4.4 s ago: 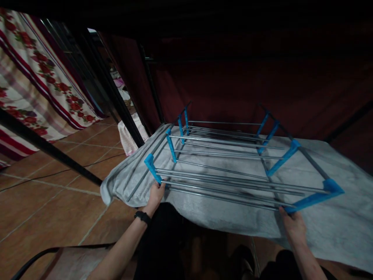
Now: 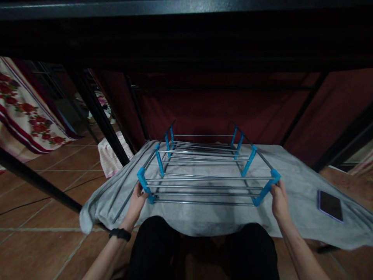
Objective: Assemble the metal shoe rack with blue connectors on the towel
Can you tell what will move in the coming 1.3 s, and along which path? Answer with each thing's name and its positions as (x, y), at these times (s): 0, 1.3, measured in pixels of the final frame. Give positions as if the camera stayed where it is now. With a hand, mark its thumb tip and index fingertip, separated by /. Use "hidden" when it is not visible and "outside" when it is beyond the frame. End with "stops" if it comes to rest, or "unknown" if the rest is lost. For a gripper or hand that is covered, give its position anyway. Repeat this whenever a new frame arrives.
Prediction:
metal shoe rack with blue connectors: (205, 169) (202, 162)
left hand: (148, 192)/(145, 181) (163, 145)/(156, 143)
right hand: (273, 183)/(274, 174) (273, 159)/(270, 158)

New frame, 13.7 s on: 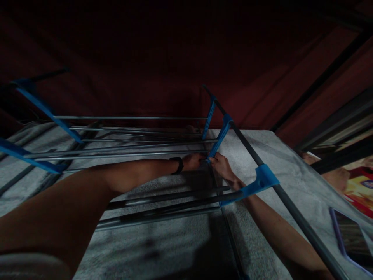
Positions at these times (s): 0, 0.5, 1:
metal shoe rack with blue connectors: (152, 159) (151, 158) (141, 181)

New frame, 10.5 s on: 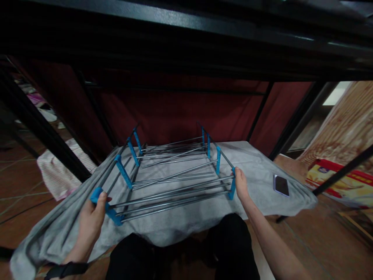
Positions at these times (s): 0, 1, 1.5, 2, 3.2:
loose metal rod: hidden hidden hidden (169, 203) (169, 217)
left hand: (105, 194)/(109, 200) (113, 196)/(110, 208) (113, 199)/(112, 208) (114, 199)/(112, 207) (110, 195)/(110, 202)
right hand: (236, 168)/(232, 173) (232, 170)/(234, 175) (170, 197)/(166, 190) (149, 205)/(152, 203) (165, 220)/(162, 222)

